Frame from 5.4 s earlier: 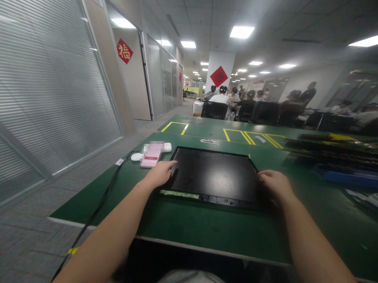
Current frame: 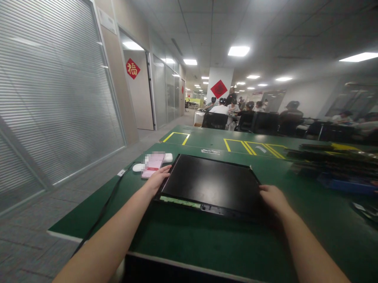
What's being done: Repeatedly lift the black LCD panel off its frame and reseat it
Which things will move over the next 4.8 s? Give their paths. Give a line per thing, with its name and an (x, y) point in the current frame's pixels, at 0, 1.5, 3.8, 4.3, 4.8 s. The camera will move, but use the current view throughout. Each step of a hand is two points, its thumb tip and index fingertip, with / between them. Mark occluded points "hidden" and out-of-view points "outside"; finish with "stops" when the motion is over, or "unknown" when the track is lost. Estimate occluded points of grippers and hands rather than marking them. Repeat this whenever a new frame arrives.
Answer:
black LCD panel: (213, 182) (215, 180) (232, 175) (262, 177) (288, 179)
left hand: (171, 175)/(172, 166) (176, 175)/(178, 163) (173, 165)/(179, 166) (183, 188)/(182, 178) (182, 189)/(183, 181)

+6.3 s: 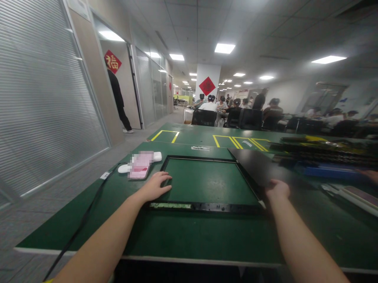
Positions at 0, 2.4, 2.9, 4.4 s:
black LCD panel: (263, 167) (213, 168) (195, 169) (203, 175)
left hand: (172, 187)/(172, 179) (156, 164)/(161, 158) (151, 162)/(156, 154) (165, 172)/(168, 167)

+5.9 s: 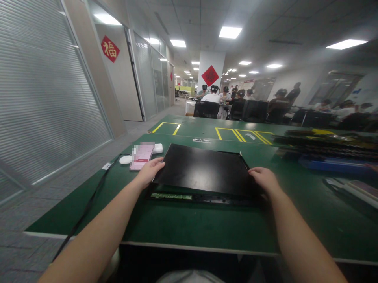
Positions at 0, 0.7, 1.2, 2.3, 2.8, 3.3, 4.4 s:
left hand: (169, 164)/(168, 159) (167, 164)/(165, 160) (168, 164)/(166, 159) (169, 171)/(166, 166) (169, 171)/(165, 167) (169, 172)/(165, 168) (166, 190)/(172, 170)
right hand: (251, 173)/(248, 173) (251, 173)/(248, 173) (251, 173)/(248, 173) (253, 173)/(249, 171) (251, 171)/(249, 171) (253, 172)/(250, 172) (243, 177)/(237, 172)

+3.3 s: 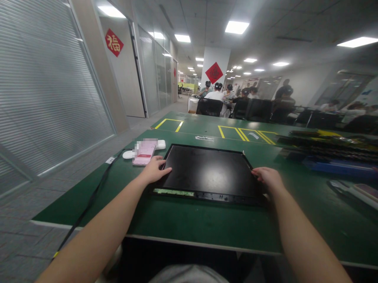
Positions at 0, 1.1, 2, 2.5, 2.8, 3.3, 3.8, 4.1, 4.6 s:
left hand: (172, 169)/(167, 164) (168, 186)/(175, 167) (167, 187)/(178, 167) (169, 185)/(177, 167) (168, 167)/(168, 162) (162, 166)/(169, 163) stops
right hand: (256, 171)/(252, 171) (245, 176)/(239, 171) (245, 175)/(239, 172) (245, 175)/(240, 172) (252, 172)/(247, 169) (254, 177)/(250, 173) stops

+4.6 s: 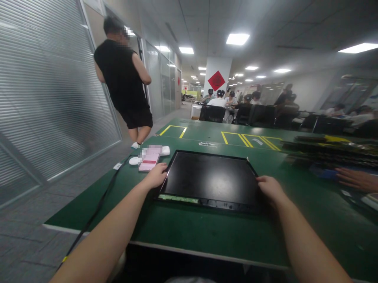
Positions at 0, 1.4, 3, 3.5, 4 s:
black LCD panel: (212, 176) (211, 173) (216, 161) (232, 164) (277, 161)
left hand: (166, 173)/(171, 170) (176, 169)/(177, 159) (166, 158)/(169, 150) (174, 161)/(174, 157) (178, 179)/(178, 169)
right hand: (259, 185)/(255, 181) (259, 184)/(255, 181) (268, 166)/(265, 163) (282, 169)/(281, 170) (298, 172)/(296, 169)

